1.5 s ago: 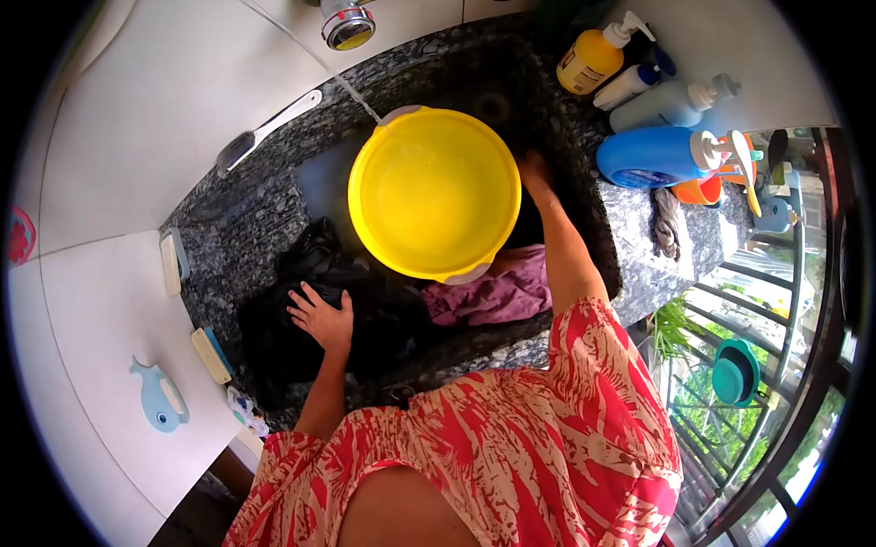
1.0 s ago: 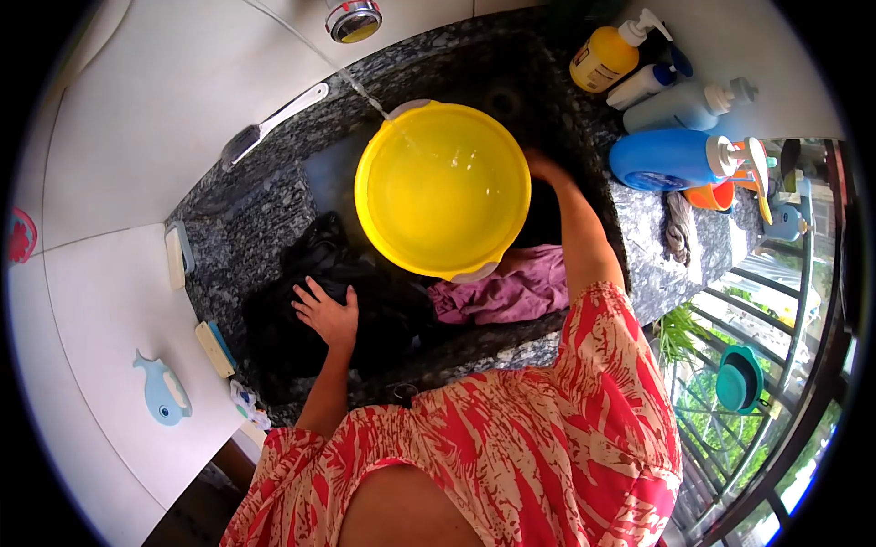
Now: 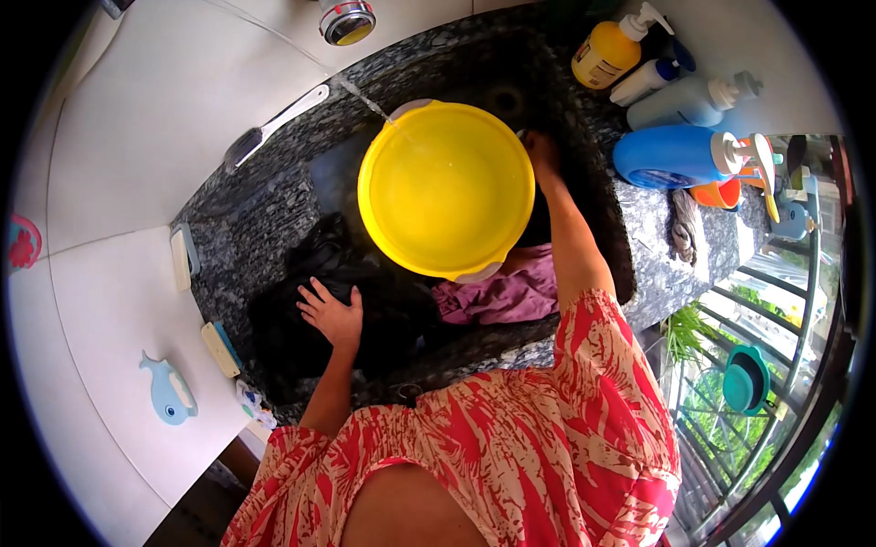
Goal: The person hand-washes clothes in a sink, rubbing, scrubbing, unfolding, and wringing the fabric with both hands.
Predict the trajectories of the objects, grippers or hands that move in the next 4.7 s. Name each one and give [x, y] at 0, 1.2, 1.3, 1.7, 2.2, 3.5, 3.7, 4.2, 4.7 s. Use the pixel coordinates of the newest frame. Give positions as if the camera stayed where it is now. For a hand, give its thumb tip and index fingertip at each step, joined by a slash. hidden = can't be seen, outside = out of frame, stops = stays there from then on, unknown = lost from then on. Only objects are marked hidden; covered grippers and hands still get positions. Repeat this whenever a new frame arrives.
black garment with white label: [322, 308] [322, 308] [322, 308] [322, 308] [322, 308] [322, 308] [326, 283] [344, 287] [332, 256]
right hand: [522, 142]/[524, 140] [518, 153]/[518, 147] [515, 151]/[516, 146] [506, 132]/[509, 128] [503, 102]/[501, 102] [507, 134]/[504, 129] [487, 149]/[487, 144] [310, 257]/[314, 234] [292, 237]/[297, 226]

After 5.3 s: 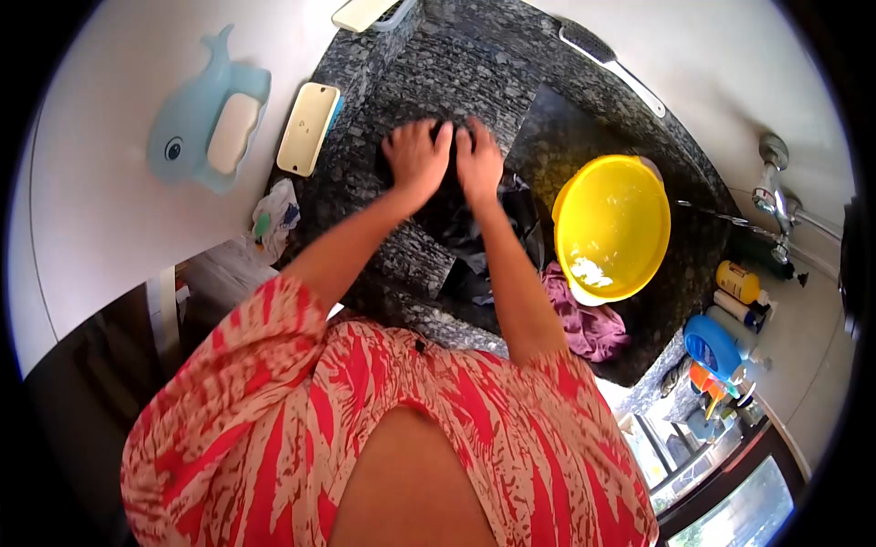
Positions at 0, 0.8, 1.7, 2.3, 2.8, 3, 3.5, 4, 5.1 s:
black garment with white label: [449, 191] [452, 184] [448, 199] [449, 235] [456, 193] [461, 169] [465, 160] [471, 166] [459, 187]
left hand: [446, 138]/[434, 135] [452, 123]/[441, 120] [445, 138]/[439, 137] [438, 179]/[427, 178] [379, 137]/[387, 146] [369, 134]/[365, 140] [448, 173]/[441, 181] [447, 153]/[482, 178] [460, 112]/[442, 93]
right hand: [462, 136]/[468, 131] [462, 125]/[470, 130] [456, 142]/[461, 148] [447, 190]/[450, 194] [524, 145]/[514, 147] [624, 168]/[616, 157] [534, 196]/[535, 182] [482, 189]/[481, 188] [487, 101]/[502, 91]

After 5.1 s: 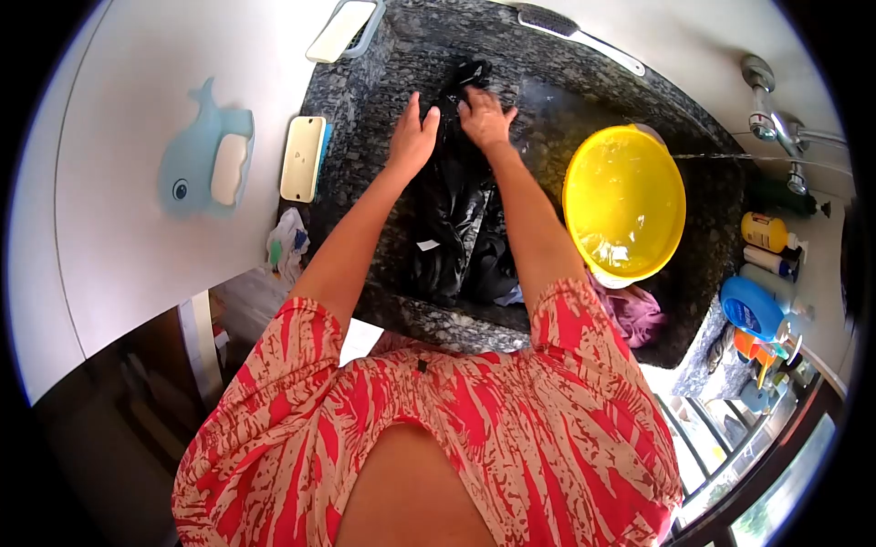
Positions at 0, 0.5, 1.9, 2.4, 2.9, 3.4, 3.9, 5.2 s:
black garment with white label: [452, 185] [440, 178] [452, 186] [455, 184] [459, 183] [444, 112] [469, 168] [453, 183]
left hand: [430, 112]/[414, 98] [436, 99]/[428, 101] [446, 121]/[432, 117] [447, 126]/[440, 123] [430, 135]/[432, 145] [329, 105]/[365, 114] [449, 230]/[441, 211] [470, 186]/[435, 148]
right hand: [460, 97]/[474, 84] [445, 105]/[455, 109] [459, 120]/[462, 125] [459, 127]/[462, 133] [469, 137]/[476, 131] [541, 139]/[549, 125] [611, 146]/[617, 138] [453, 100]/[468, 96]

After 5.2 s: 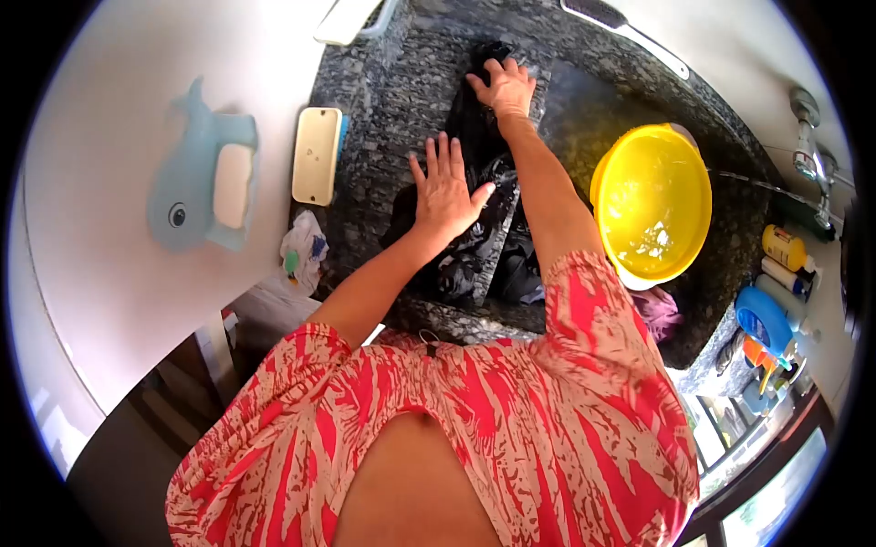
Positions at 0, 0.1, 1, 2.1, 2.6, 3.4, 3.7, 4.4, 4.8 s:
black garment with white label: [468, 178] [467, 179] [475, 176] [526, 203] [478, 221] [475, 255] [498, 235] [522, 251] [514, 209]
left hand: [490, 184]/[449, 141] [490, 186]/[448, 140] [493, 180]/[455, 134] [409, 226]/[414, 207] [418, 231]/[425, 211] [433, 257]/[441, 236] [429, 265]/[439, 250] [420, 177]/[429, 181] [439, 181]/[424, 160]
right hand: [468, 83]/[484, 78] [461, 85]/[475, 72] [465, 73]/[478, 62] [688, 236]/[684, 227] [530, 254]/[533, 242] [493, 244]/[488, 233] [587, 266]/[587, 251] [634, 266]/[634, 255] [595, 247]/[605, 238]

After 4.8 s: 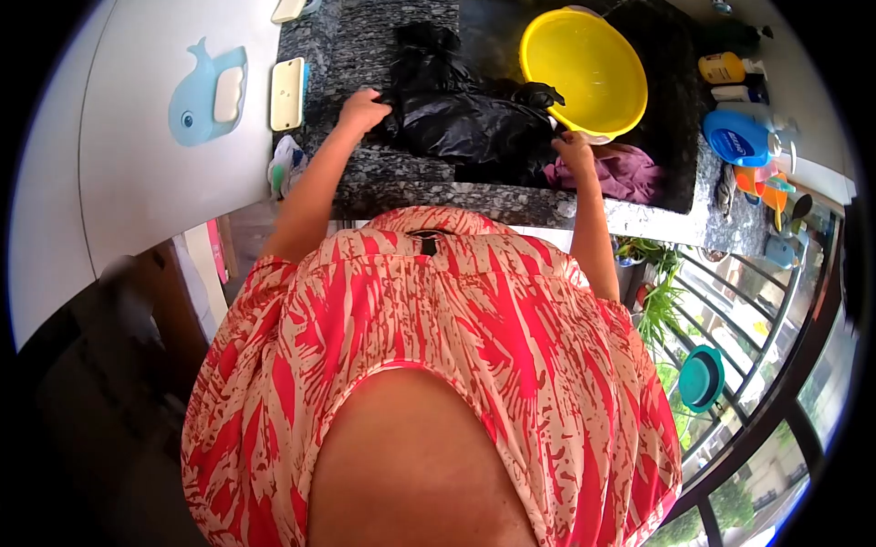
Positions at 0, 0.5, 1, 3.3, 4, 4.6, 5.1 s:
black garment with white label: [463, 116] [481, 89] [466, 114] hidden [465, 50] [467, 66] [450, 93]
left hand: [387, 98]/[373, 92] [353, 10]/[370, 11] [469, 113]/[479, 103] unknown
right hand: [553, 139]/[561, 132] [560, 134]/[563, 129] [546, 154]/[553, 153] unknown

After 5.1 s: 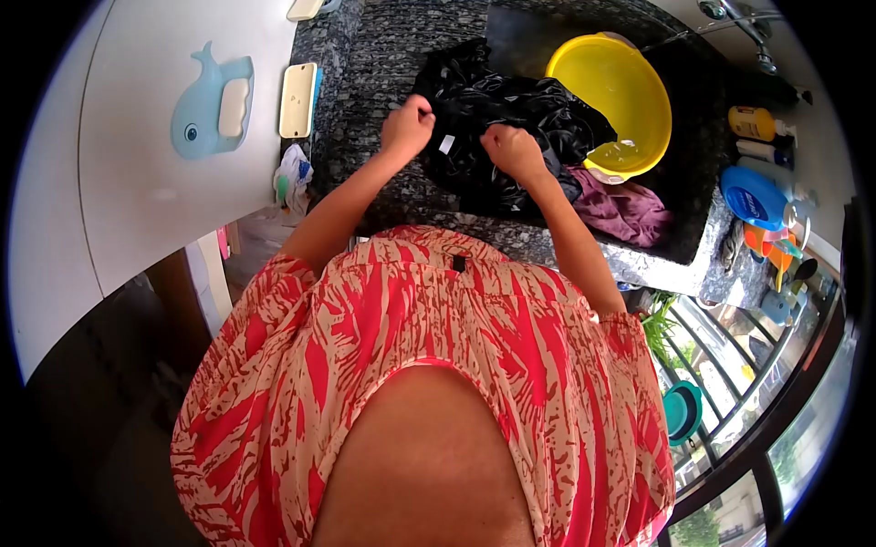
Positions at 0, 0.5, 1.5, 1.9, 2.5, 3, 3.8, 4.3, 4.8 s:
black garment with white label: [500, 126] [497, 126] [553, 136] [545, 142] [565, 105] [644, 78] [565, 113] [566, 70] [562, 12]
left hand: [434, 120]/[427, 115] [438, 83]/[436, 78] [496, 89]/[505, 90] [497, 61]/[500, 59] outside outside [455, 15]/[447, 5] unknown
right hand: [481, 138]/[490, 141] [521, 131]/[521, 131] [609, 165]/[597, 156] [601, 179]/[610, 172] [661, 165]/[679, 152] [774, 165]/[793, 182] [673, 98]/[682, 70] unknown

